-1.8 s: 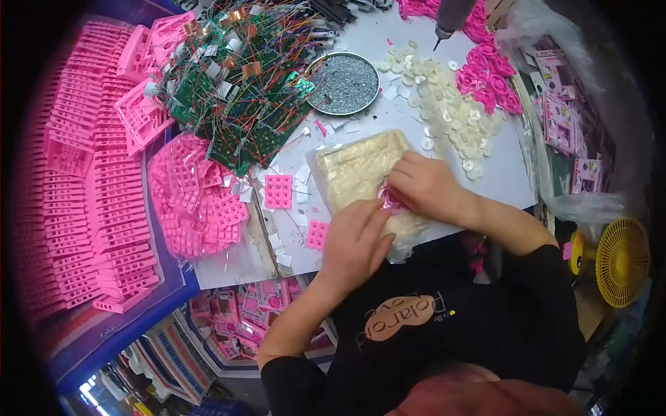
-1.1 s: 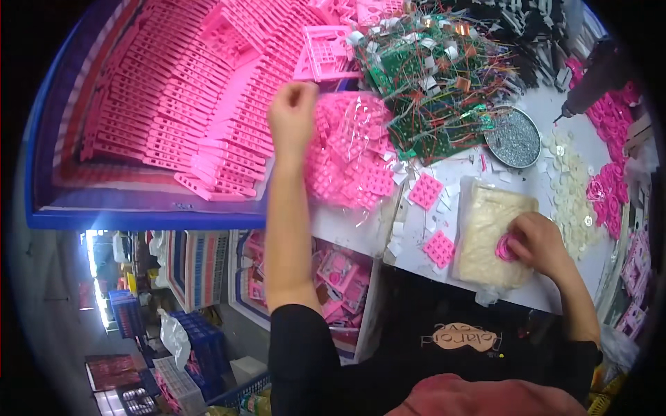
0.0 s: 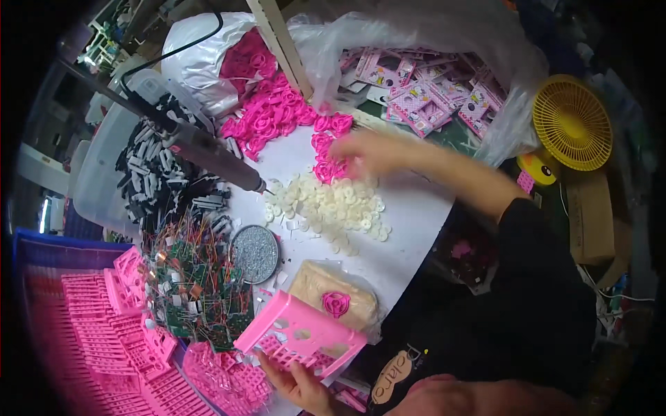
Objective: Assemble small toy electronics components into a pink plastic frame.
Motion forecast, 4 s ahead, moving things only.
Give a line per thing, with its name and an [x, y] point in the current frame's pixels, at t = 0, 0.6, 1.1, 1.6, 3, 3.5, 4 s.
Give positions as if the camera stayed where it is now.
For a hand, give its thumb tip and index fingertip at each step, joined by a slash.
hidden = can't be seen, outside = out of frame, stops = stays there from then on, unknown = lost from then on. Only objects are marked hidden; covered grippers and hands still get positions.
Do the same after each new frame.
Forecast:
pink plastic toy frame: [300, 338] [304, 320] [294, 317] [287, 321] [279, 324] [275, 330] [279, 308]
printed Hello Kitty faceplate card: hidden [408, 83] [304, 326] [293, 332] [288, 333] [284, 338] [288, 314]
left hand: [292, 357]/[254, 349] [305, 349]/[285, 337] [292, 350]/[291, 333] [315, 332]/[267, 342] [231, 357]/[244, 336] [213, 358]/[238, 345] [236, 360]/[250, 329]
right hand: [364, 181]/[345, 170] [415, 89]/[401, 67] [311, 311]/[296, 275] [317, 336]/[295, 312] [329, 327]/[312, 315] [333, 330]/[310, 316] [323, 310]/[305, 298]

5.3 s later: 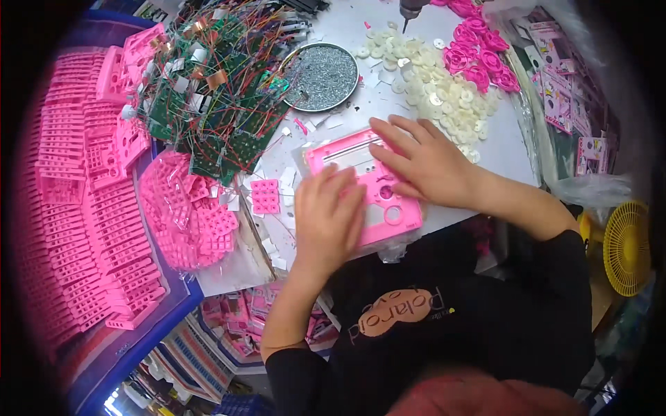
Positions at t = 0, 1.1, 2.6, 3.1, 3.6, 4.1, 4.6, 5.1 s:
small white plastic disc: hidden [395, 192] hidden [380, 191] stops
gray electric screwdriver: [412, 7] [412, 7] [412, 7] [412, 7] [464, 24] [509, 155] [462, 188] [474, 38]
left hand: [358, 207]/[362, 185] [392, 208]/[397, 208] [369, 215]/[368, 202] [328, 82]/[323, 82] [380, 189]/[375, 188] [388, 207]/[383, 198] [381, 207]/[376, 189] [316, 239]/[301, 228]
right hand: [397, 185]/[374, 147] [397, 195]/[396, 185] [387, 178]/[379, 167] [413, 92]/[410, 55] [390, 75]/[367, 34] [407, 218]/[406, 172] [379, 210]/[384, 191] [413, 82]/[389, 48]

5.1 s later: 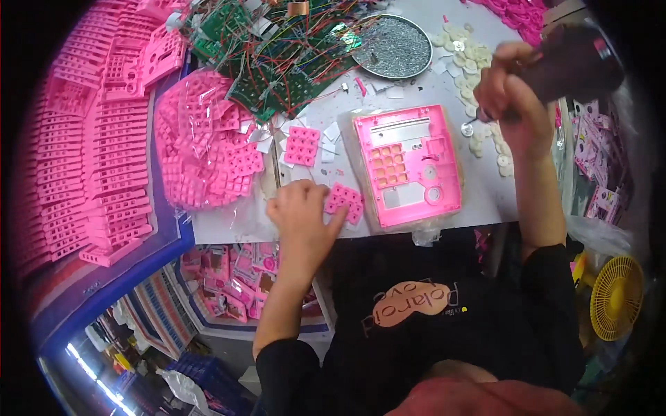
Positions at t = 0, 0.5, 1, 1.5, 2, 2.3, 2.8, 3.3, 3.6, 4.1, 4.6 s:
gray electric screwdriver: [562, 71] [558, 55] [553, 38] [547, 20] stops
pink button keypad: [344, 203] [374, 223] [395, 179] [386, 165] hidden hidden hidden [389, 164] stops
brown-backed circuit board with wires: hidden hidden hidden hidden [277, 91] [278, 88] [277, 77] [276, 85] [278, 69] [281, 99] [345, 53]
left hand: [340, 206]/[328, 190] [358, 231]/[361, 226] [379, 221]/[369, 201] [356, 212]/[354, 201] [271, 108]/[252, 111] [291, 95]/[265, 106] [292, 82]/[271, 97] [274, 81]/[249, 91] [277, 79]/[256, 88] [252, 124]/[244, 111] [231, 139]/[207, 110]
right hand: [508, 82]/[492, 46] [401, 237]/[384, 210] [394, 184]/[391, 173] [404, 208]/[383, 159] [404, 234]/[379, 171] [406, 232]/[380, 171] [408, 226]/[379, 179] [386, 169]/[368, 134] [382, 164]/[366, 135] [309, 104]/[314, 94] [394, 62]/[391, 51]

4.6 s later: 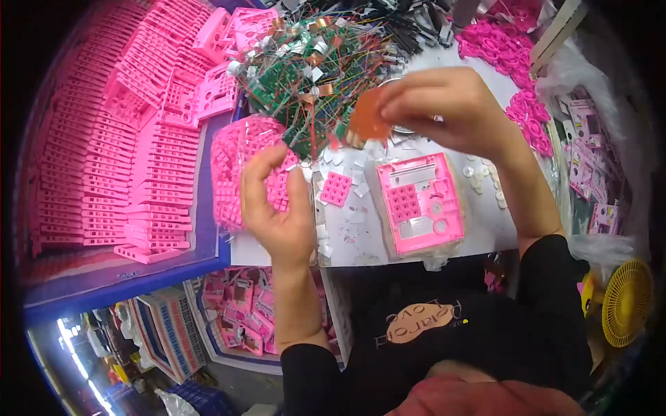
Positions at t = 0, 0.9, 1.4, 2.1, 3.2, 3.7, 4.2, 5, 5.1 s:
brown-backed circuit board with wires: [371, 114] [310, 134] [331, 155] [363, 183] [413, 248] [431, 241] [461, 242] [408, 207] [408, 206]
left hand: [293, 167]/[279, 144] [294, 152]/[307, 133] [309, 168]/[329, 146] [347, 191]/[352, 166] [398, 257]/[405, 255] [420, 276]/[422, 266] [359, 186]/[358, 180] [395, 282]/[390, 246] [388, 267]/[384, 243]
right hand: [402, 121]/[399, 113] [388, 170]/[384, 161] [371, 163]/[371, 156] [432, 201]/[422, 182] [480, 281]/[467, 250] [442, 238]/[426, 219] [454, 237]/[443, 233] [400, 195]/[396, 183] [398, 197]/[398, 186]

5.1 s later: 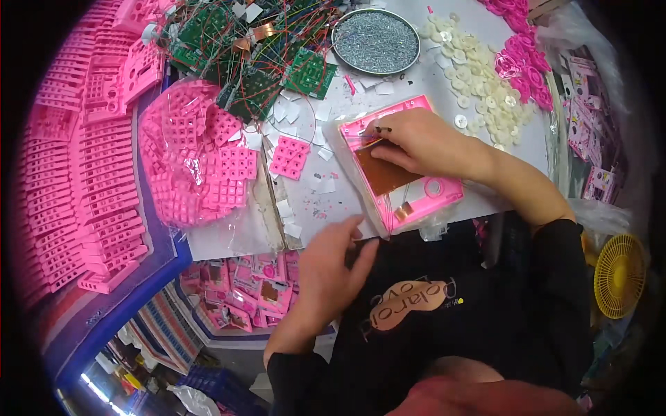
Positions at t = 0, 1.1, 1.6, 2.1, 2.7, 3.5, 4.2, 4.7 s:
gray electric screwdriver: [537, 20] [537, 20] [537, 20] [535, 64] [518, 137] [491, 125] [575, 91] [562, 65]
left hand: [370, 246]/[363, 218] [381, 71]/[370, 69] [378, 40]/[364, 52] [386, 182]/[386, 176] [392, 180]/[389, 178] [410, 199]/[394, 173] [369, 37]/[360, 37] [366, 18]/[363, 17]
right hand: [375, 157]/[374, 143] [408, 201]/[388, 166] [402, 196]/[386, 169] [497, 10]/outside [416, 176]/[425, 135] [397, 148]/[414, 128] [498, 111]/[490, 71] [464, 86]/[457, 57]

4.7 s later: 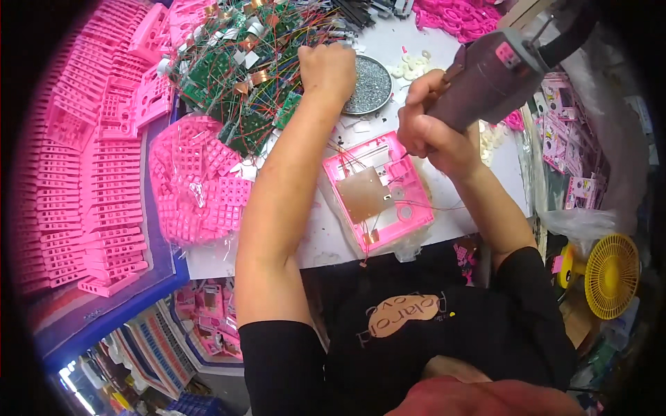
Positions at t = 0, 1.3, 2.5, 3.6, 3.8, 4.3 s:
gray electric screwdriver: [487, 83] [527, 148] [496, 163] [490, 195] [487, 189] [422, 165]
left hand: [349, 64]/[346, 63] [372, 198]/[370, 197] [380, 231]/[371, 225] [369, 230]/[365, 224] [370, 230]/[359, 216] [375, 236]/[357, 210]
right hand: [413, 120]/[409, 96] [450, 182]/[444, 137] [398, 215]/[402, 178] [391, 248]/[387, 208] [380, 236]/[381, 202] [331, 205]/[340, 187]

